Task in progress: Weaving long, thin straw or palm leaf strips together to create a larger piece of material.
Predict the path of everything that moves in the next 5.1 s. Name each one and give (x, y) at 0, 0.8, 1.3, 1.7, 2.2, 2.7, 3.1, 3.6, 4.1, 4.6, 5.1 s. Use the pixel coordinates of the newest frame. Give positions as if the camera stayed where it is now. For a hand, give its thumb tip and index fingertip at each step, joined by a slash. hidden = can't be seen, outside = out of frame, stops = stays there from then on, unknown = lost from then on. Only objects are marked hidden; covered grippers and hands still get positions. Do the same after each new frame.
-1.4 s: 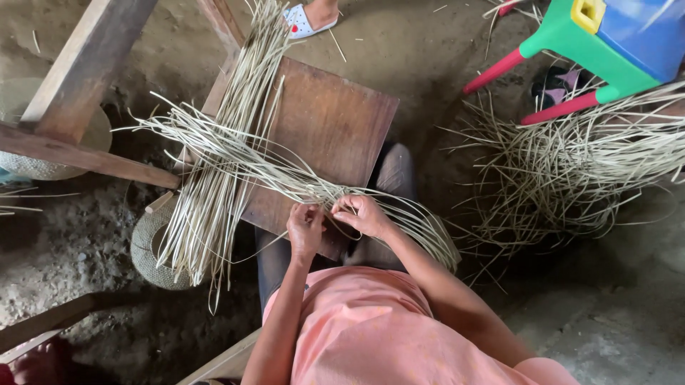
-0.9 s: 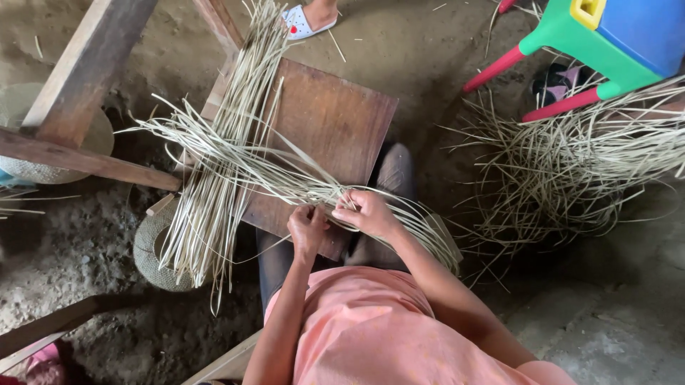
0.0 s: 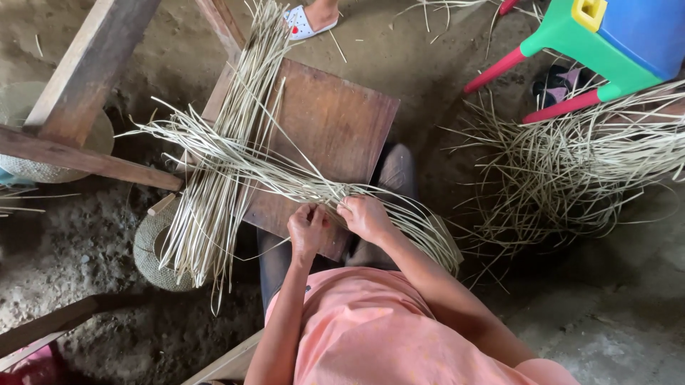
partly woven bundle of straw strips: (321, 192) (311, 191) (308, 190) (309, 192) (307, 191) (318, 191) (321, 192) (320, 192) (312, 191) stops
right hand: (338, 211)/(346, 211) (319, 201)/(322, 204) (316, 203)/(318, 199) (318, 205)/(320, 199) (315, 205)/(317, 199) (328, 213)/(330, 209) (337, 211)/(344, 211) (338, 209)/(344, 209) (319, 200)/(323, 200) (316, 193)/(326, 188) (314, 196)/(317, 195)

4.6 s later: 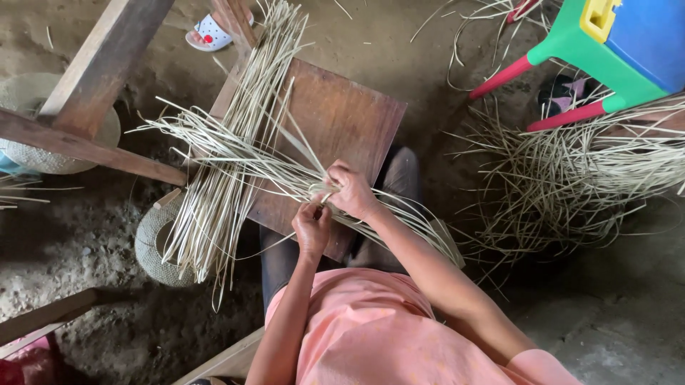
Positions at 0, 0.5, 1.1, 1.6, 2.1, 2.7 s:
right hand: (322, 193)/(332, 188) (320, 196)/(323, 194) (308, 205)/(320, 199) (336, 208)/(341, 208) (341, 204)/(347, 202) (339, 200)/(344, 205)

